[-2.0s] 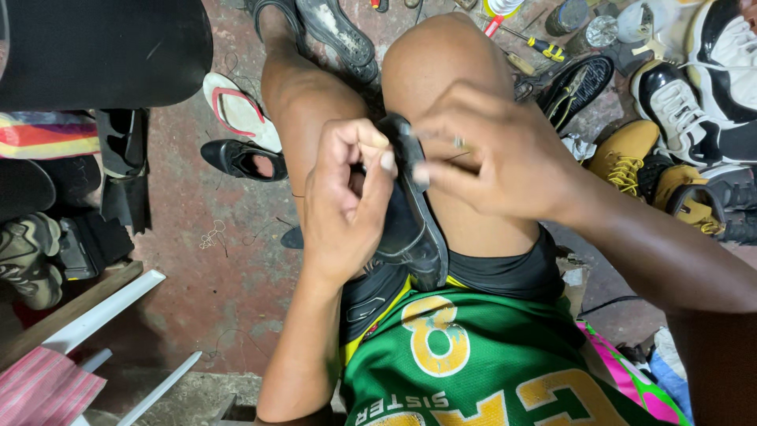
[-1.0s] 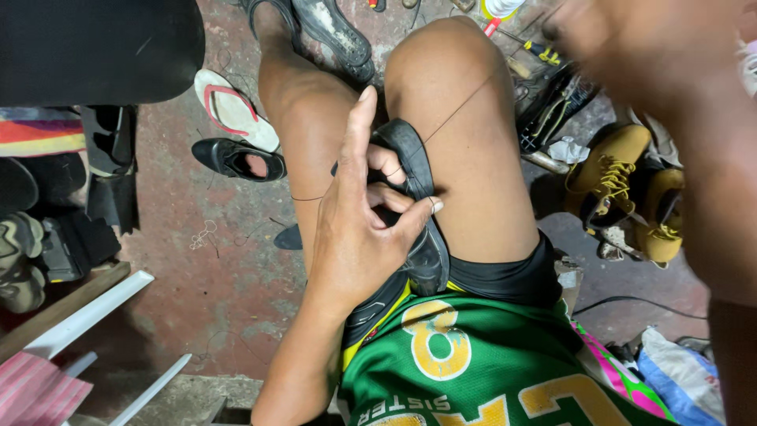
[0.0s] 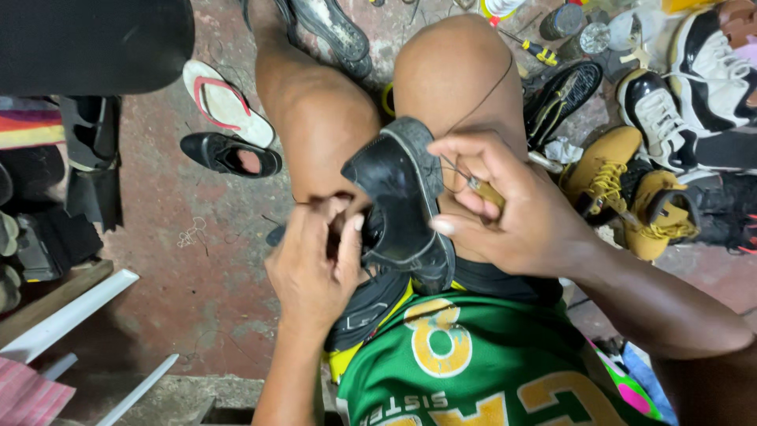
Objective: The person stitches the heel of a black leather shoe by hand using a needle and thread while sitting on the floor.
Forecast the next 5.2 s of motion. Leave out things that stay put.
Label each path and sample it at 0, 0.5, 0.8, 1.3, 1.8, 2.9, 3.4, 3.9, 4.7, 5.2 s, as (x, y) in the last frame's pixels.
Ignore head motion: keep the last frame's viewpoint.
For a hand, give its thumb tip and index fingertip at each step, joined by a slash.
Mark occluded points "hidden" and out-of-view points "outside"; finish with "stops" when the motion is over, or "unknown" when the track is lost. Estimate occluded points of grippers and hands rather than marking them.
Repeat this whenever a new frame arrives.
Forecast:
wooden-handled stitching awl: (480, 188) (465, 179) (461, 169) (464, 162) hidden hidden hidden (670, 117) (481, 191) (461, 176)
black stitching thread: (464, 121) (476, 111) (481, 100) (336, 187) (498, 81) hidden (422, 99) (506, 166) (479, 139) (471, 129)
left hand: (351, 217)/(342, 212) (348, 207)/(347, 199) (322, 214)/(292, 254) (301, 216)/(299, 209) (375, 190)/(368, 200) (383, 202)/(373, 222) (422, 200)/(393, 196) (403, 196)/(400, 186) stops
right hand: (441, 220)/(438, 149) (411, 211)/(420, 137) (401, 207)/(414, 131) (419, 199)/(433, 104) (442, 210)/(443, 114) (376, 140)/(391, 144) (457, 105)/(458, 120) (658, 142)/(618, 152) (484, 197)/(460, 174) (479, 190)/(448, 164)

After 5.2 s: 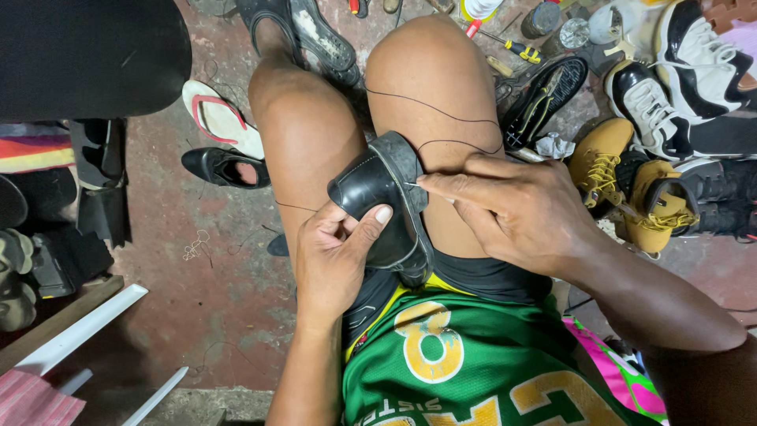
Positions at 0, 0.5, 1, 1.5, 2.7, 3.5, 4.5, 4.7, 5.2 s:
wooden-handled stitching awl: (440, 189) (426, 183) (424, 182) (405, 185) (439, 175) (429, 185) (419, 189) (417, 190) (461, 159)
black stitching thread: (450, 141) (448, 142) (428, 114) (417, 114) (302, 212) (432, 102) (433, 110) (424, 114) (442, 154)
left hand: (385, 212)/(382, 205) (387, 213)/(381, 206) (387, 212)/(381, 208) (383, 213)/(374, 219) (237, 242)/(231, 230) (336, 217)/(355, 210) (360, 218)/(366, 234) (364, 218)/(370, 235) (373, 213)/(376, 228)
right hand: (459, 202)/(425, 178) (469, 223)/(430, 180) (441, 181)/(439, 170) (417, 184)/(433, 173) (429, 192)/(430, 179) (434, 198)/(436, 183) (432, 207)/(437, 183) (415, 212)/(436, 179) (437, 198)/(493, 154)

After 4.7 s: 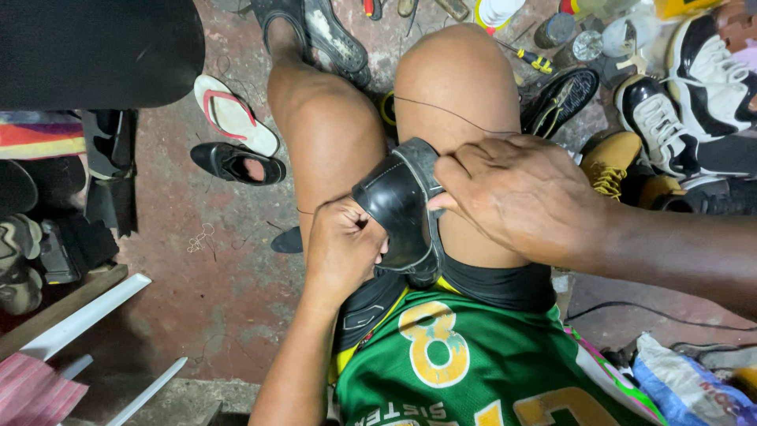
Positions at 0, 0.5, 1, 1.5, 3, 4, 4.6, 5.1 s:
black leather shoe with grey heel: (402, 207) (405, 206) (396, 205) (430, 218) (422, 227) (427, 195) (414, 223) (412, 217)
wooden-handled stitching awl: (439, 189) (484, 161) (531, 166) (495, 211) (464, 210) hidden (467, 187) (516, 192)
black stitching thread: (450, 114) (464, 155) (466, 162) (466, 165) (457, 129) hidden (344, 216) (458, 99)
left hand: (380, 215)/(386, 232) (390, 210)/(392, 226) (370, 222)/(354, 210) (433, 188)/(429, 183) (454, 225)/(405, 129) (388, 220)/(383, 213) (294, 223)/(282, 238) (381, 222)/(361, 218)
right hand: (436, 211)/(459, 178) (457, 198)/(516, 157) (493, 182)/(559, 160) (460, 228)/(485, 176) (481, 197)/(470, 169) (464, 192)/(467, 148) (417, 224)/(430, 160) (510, 223)/(479, 141)

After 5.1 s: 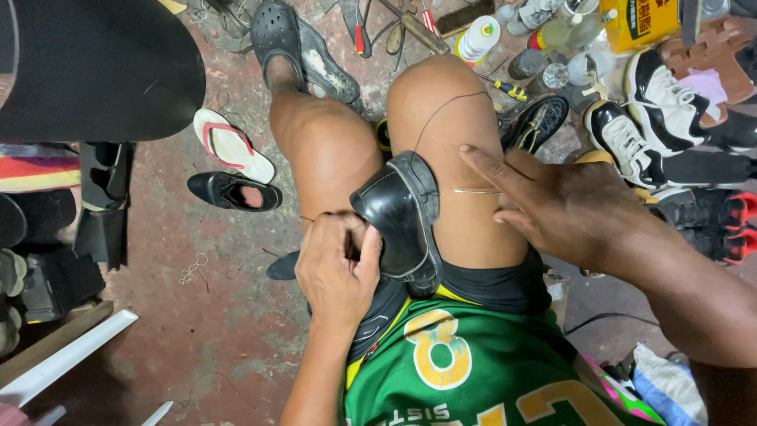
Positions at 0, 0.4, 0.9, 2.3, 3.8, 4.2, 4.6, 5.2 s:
black leather shoe with grey heel: (402, 221) (403, 221) (397, 220) (398, 212) (389, 209) (388, 214) (390, 220) (407, 218)
wooden-handled stitching awl: (494, 192) hidden hidden (445, 189) (420, 184) (429, 185) (438, 187) (480, 196)
black stitching thread: (438, 112) (483, 127) (478, 141) (455, 153) (311, 216) (307, 220) (310, 223) (467, 154)
left hand: (373, 227)/(355, 225) (358, 220)/(344, 247) (372, 227)/(360, 236) (400, 214)/(401, 203) (396, 215)/(396, 205) (393, 215)/(394, 208) (369, 232)/(375, 233) (367, 237)/(350, 222)
right hand: (491, 222)/(458, 148) (445, 196)/(443, 162) (440, 189)/(450, 208) (464, 195)/(440, 179) (430, 187)/(442, 177) (412, 188)/(418, 178) (423, 196)/(432, 175) (457, 201)/(464, 189)

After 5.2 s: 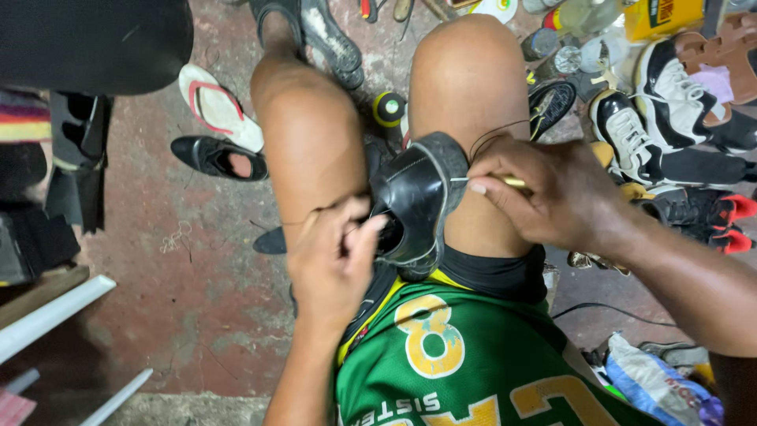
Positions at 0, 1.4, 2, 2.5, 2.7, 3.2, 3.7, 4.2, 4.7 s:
black leather shoe with grey heel: (418, 201) (421, 162) (418, 157) (417, 154) (414, 157) (413, 149) (419, 146) (414, 152) (419, 157)
wooden-handled stitching awl: (499, 181) (477, 172) (469, 170) (498, 154) (537, 144) (515, 160) (492, 177) (469, 194) (483, 190)
black stitching thread: (487, 135) (489, 139) (502, 121) (484, 134) (490, 138) (487, 149) (453, 161) (344, 191) (480, 126)
left hand: (373, 219)/(355, 202) (415, 190)/(421, 184) (400, 189)/(394, 202) (401, 186)/(390, 204) (397, 189)/(396, 193) (470, 209)/(457, 187) (408, 174)/(407, 149) (465, 209)/(458, 121) (474, 216)/(436, 110)
right hand: (473, 185)/(483, 173) (486, 176)/(487, 169) (472, 185)/(491, 168) (472, 176)/(520, 148) (496, 166)/(571, 139) (493, 189)/(559, 168) (456, 186)/(467, 150) (461, 203)/(463, 187) (629, 78)/(633, 62)

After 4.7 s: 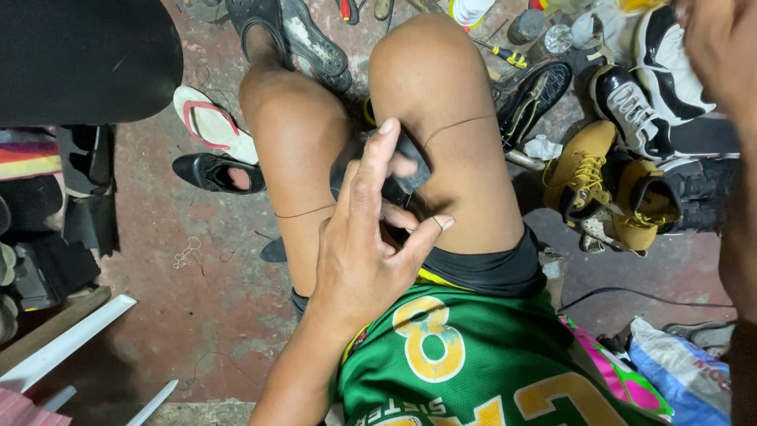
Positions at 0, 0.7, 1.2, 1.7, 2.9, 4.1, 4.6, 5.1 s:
black leather shoe with grey heel: (378, 169) (378, 177) (375, 173) (378, 173) (390, 161) (377, 155) (374, 162) (379, 191)
wooden-handled stitching awl: (453, 194) (473, 186) (445, 184) (448, 187) (517, 192) hidden (472, 126) (529, 126)
black stitching thread: (447, 128) (457, 125) (451, 123) (309, 216) (450, 172) (454, 121) (462, 137) (469, 152)
left hand: (445, 222)/(385, 122) (340, 236)/(321, 210) (331, 221)/(323, 217) (231, 230)/(225, 257) (379, 186)/(367, 199) (377, 187)/(356, 203) (367, 209)/(376, 182) (377, 196)/(386, 182)
right hand: (605, 60)/(607, 43) (437, 219)/(434, 153) (390, 215)/(405, 144) (392, 210)/(409, 148) (474, 225)/(473, 112) (383, 169)/(410, 176) (463, 103)/(452, 135) (528, 158)/(519, 151)

